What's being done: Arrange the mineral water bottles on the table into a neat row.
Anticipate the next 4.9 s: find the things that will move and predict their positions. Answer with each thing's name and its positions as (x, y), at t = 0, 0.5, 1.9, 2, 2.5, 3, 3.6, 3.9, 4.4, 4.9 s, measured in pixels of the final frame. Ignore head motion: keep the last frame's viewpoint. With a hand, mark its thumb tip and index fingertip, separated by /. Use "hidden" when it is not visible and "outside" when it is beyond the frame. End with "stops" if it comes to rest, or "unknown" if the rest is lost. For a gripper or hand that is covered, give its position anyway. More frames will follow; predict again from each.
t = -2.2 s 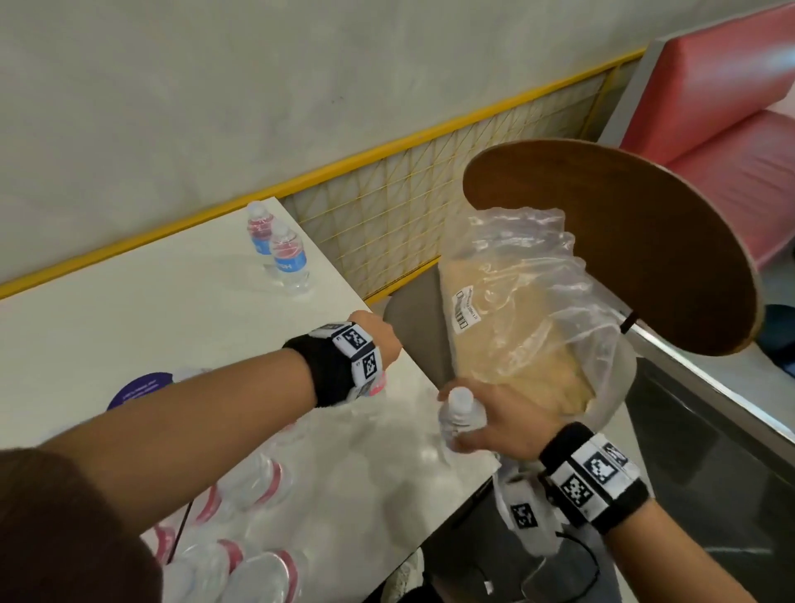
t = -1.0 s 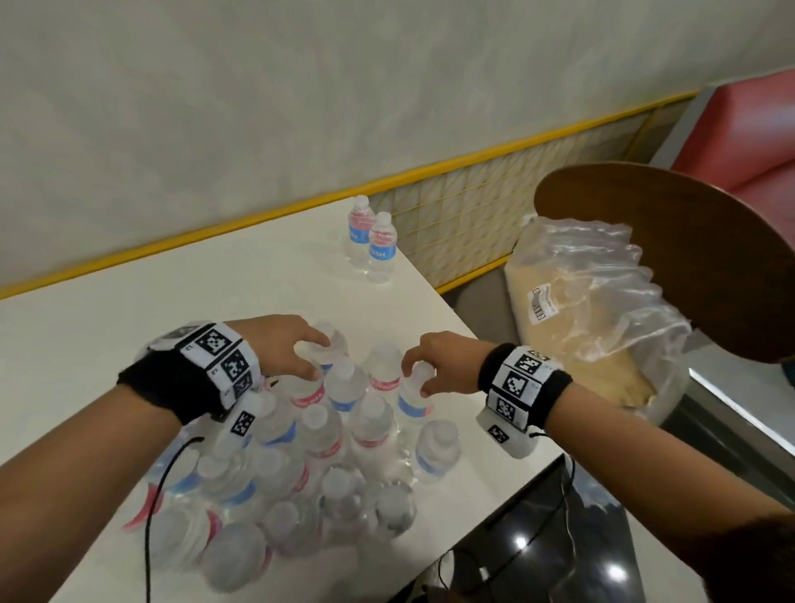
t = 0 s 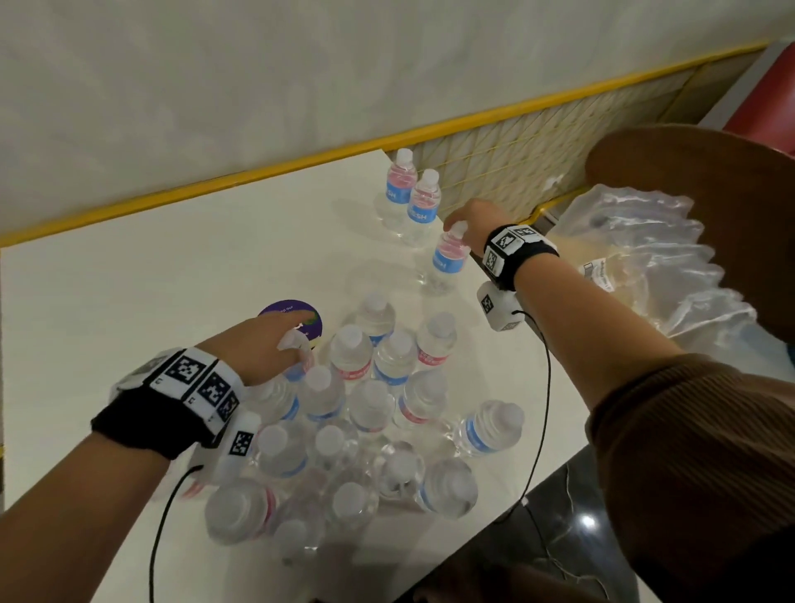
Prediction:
small clear water bottle, pink and blue label: (448, 259) (440, 230) (447, 226) stops
small clear water bottle, pink and blue label: (434, 342) (434, 342) (473, 292) (478, 279) stops
left hand: (304, 351)/(315, 310) (295, 346)/(309, 323) (380, 311)/(393, 293) (379, 312)/(391, 293) (378, 313)/(388, 295) (378, 310)/(390, 295) (374, 312)/(390, 313) (371, 310)/(377, 295) (379, 309)/(392, 299) (379, 311)/(394, 306)
right hand: (466, 229)/(450, 226) (456, 197)/(442, 193) (489, 281)/(475, 267) (492, 270)/(482, 252) (454, 212)/(454, 186) (455, 192)/(447, 185) (477, 225)/(489, 210) (463, 197)/(467, 180) (454, 208)/(453, 193) (473, 231)/(493, 224)

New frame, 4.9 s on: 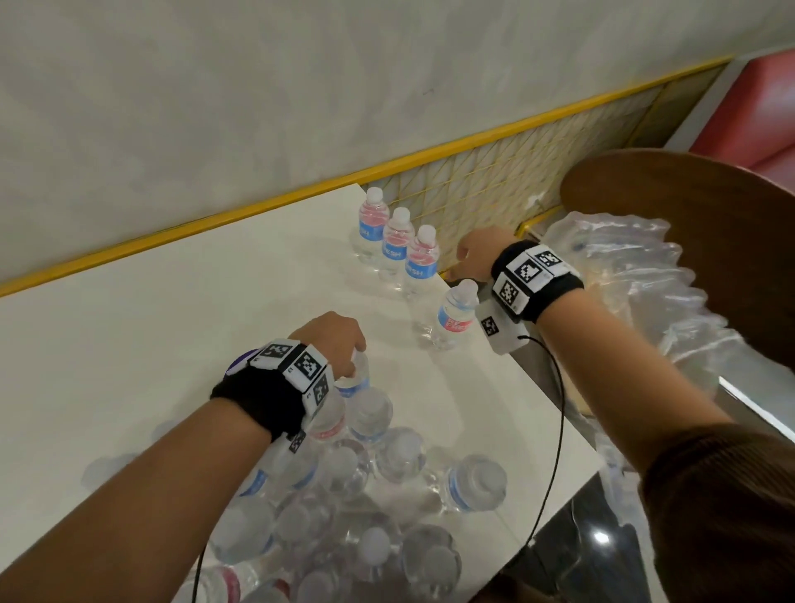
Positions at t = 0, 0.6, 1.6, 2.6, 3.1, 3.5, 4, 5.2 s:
small clear water bottle, pink and blue label: (470, 484) (470, 484) (470, 484) (471, 487) (469, 384) (473, 316) (465, 310) (467, 307)
small clear water bottle, pink and blue label: (455, 315) (453, 299) (441, 286) stops
small clear water bottle, pink and blue label: (397, 455) (397, 455) (397, 455) (397, 455) (397, 455) (397, 455) (397, 455) (486, 373)
right hand: (445, 271)/(466, 261) (474, 278)/(455, 263) (453, 267)/(450, 250) (471, 515)/(475, 466) (480, 375)/(476, 351) (487, 299)/(478, 281) (483, 289)/(472, 274) (507, 355)/(487, 346)

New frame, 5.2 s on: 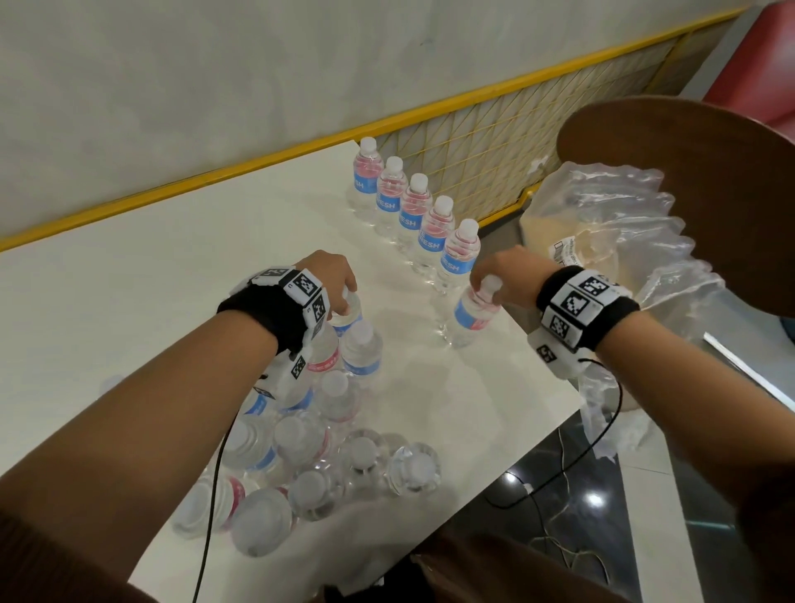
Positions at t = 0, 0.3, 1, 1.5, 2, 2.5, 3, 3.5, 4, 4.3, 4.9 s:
small clear water bottle, pink and blue label: (472, 312) (484, 296) (479, 285) (476, 274) (471, 262) stops
small clear water bottle, pink and blue label: (345, 313) (343, 311) (333, 257) (332, 211) (335, 208) (338, 206) (341, 203) (343, 199) (343, 199) (343, 198) (340, 191)
small clear water bottle, pink and blue label: (412, 469) (412, 469) (412, 469) hidden hidden hidden (401, 283) (382, 235) (376, 217) (368, 208) (362, 205)
left hand: (346, 310)/(352, 289) (347, 307)/(353, 288) (336, 239)/(333, 224) (337, 182)/(332, 166) unknown
right hand: (492, 295)/(474, 287) (498, 281)/(487, 265) (499, 270)/(488, 246) (482, 278)/(480, 248) unknown

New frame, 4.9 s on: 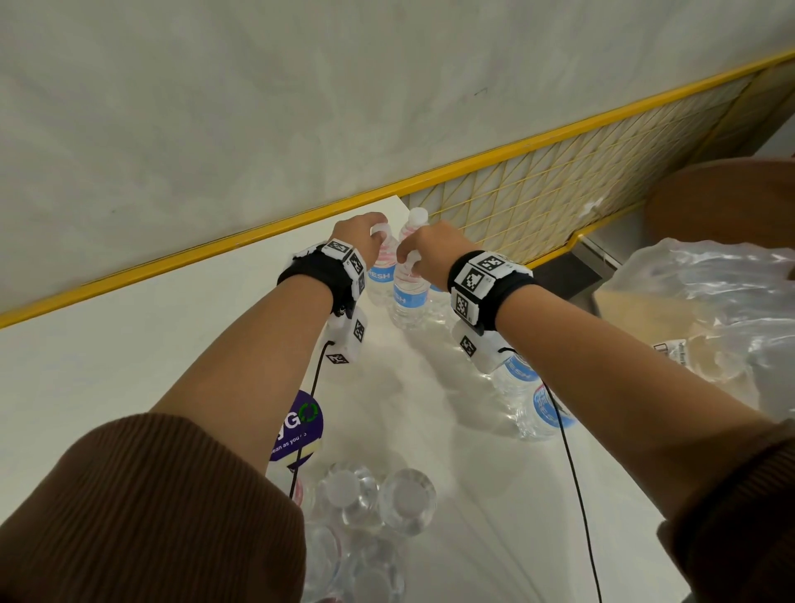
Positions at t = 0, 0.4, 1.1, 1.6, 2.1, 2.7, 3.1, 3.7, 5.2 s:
small clear water bottle, pink and blue label: (347, 494) (347, 494) (347, 494) (347, 494) (347, 494) (384, 440) (414, 348) (424, 319) (437, 312)
small clear water bottle, pink and blue label: (406, 501) (406, 501) (406, 501) (406, 501) (406, 501) (439, 442) (462, 361) (461, 352) (463, 346)
left hand: (377, 228)/(383, 217) (378, 226)/(382, 211) (374, 236)/(383, 212) (375, 264)/(372, 241) (381, 456)/(365, 439) (407, 402)/(386, 386) (439, 314)/(419, 317) (437, 299)/(437, 282) (391, 283)/(357, 243)
right hand: (415, 261)/(399, 259) (417, 264)/(401, 262) (414, 260)/(400, 261) (413, 289)/(398, 277) (390, 541)/(398, 486) (454, 440)/(433, 413) (474, 345)/(456, 326) (470, 336)/(466, 309) (472, 329)/(468, 308)

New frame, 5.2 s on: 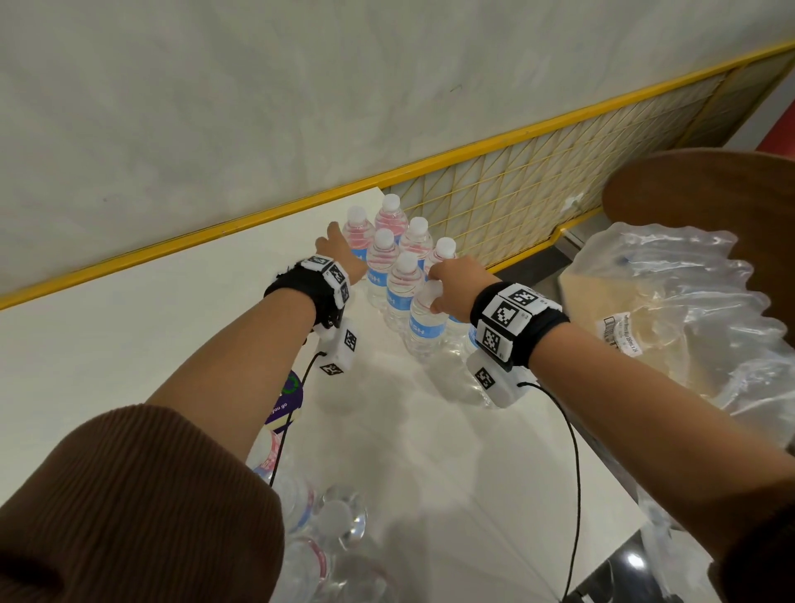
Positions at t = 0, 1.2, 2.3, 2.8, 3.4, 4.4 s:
small clear water bottle, pink and blue label: (338, 516) (338, 516) (426, 414) (447, 376) (450, 362) (449, 356)
small clear water bottle, pink and blue label: (358, 582) (358, 582) (472, 437) (481, 404) (482, 395) (475, 385)
left hand: (365, 264)/(333, 227) (377, 449)/(387, 435) (441, 402)/(423, 380) (462, 365)/(463, 334) (459, 343)/(460, 321) (458, 335)/(455, 325)
right hand: (434, 301)/(433, 284) (388, 501)/(378, 463) (490, 440)/(473, 410) (489, 400)/(495, 375) (502, 386)/(490, 361) (490, 371)/(491, 355)

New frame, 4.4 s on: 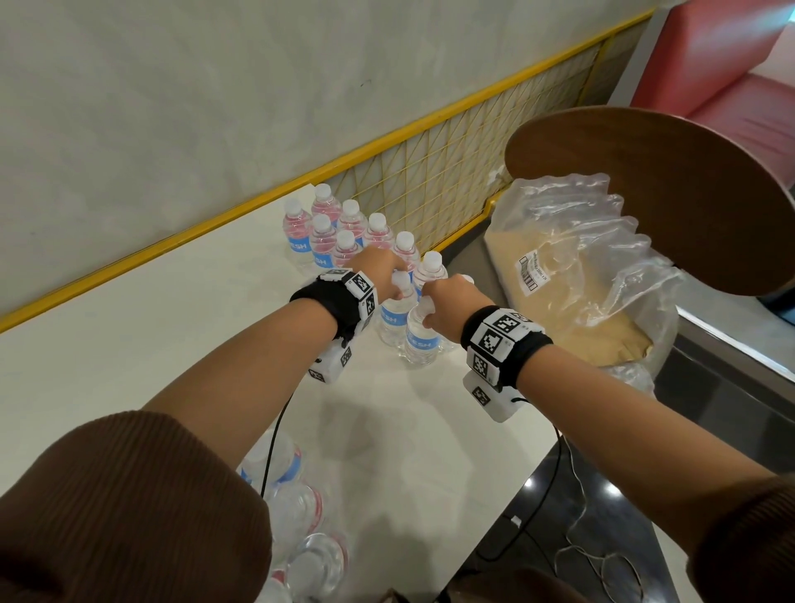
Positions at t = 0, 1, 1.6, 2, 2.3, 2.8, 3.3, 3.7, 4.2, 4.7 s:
small clear water bottle, pink and blue label: (294, 510) (294, 510) (283, 522) (329, 455) (301, 350) (266, 279) (262, 253) stops
small clear water bottle, pink and blue label: (314, 566) (314, 566) (318, 572) (378, 444) (352, 360) (308, 284) (291, 265) (288, 263) stops
left hand: (398, 289)/(395, 283) (314, 468)/(319, 439) (290, 531)/(298, 491) (336, 431)/(338, 413) (308, 333)/(304, 322) (266, 262)/(268, 246) (264, 238)/(262, 229) (262, 235)/(259, 221) (266, 230)/(261, 214) (268, 240)/(243, 217)
right hand: (428, 312)/(428, 301) (309, 549)/(304, 520) (324, 578)/(310, 551) (384, 424)/(368, 414) (355, 334)/(340, 327) (311, 258)/(294, 255) (285, 236)/(285, 234) (288, 244)/(292, 243) (290, 250)/(296, 246) (287, 247)/(281, 222)

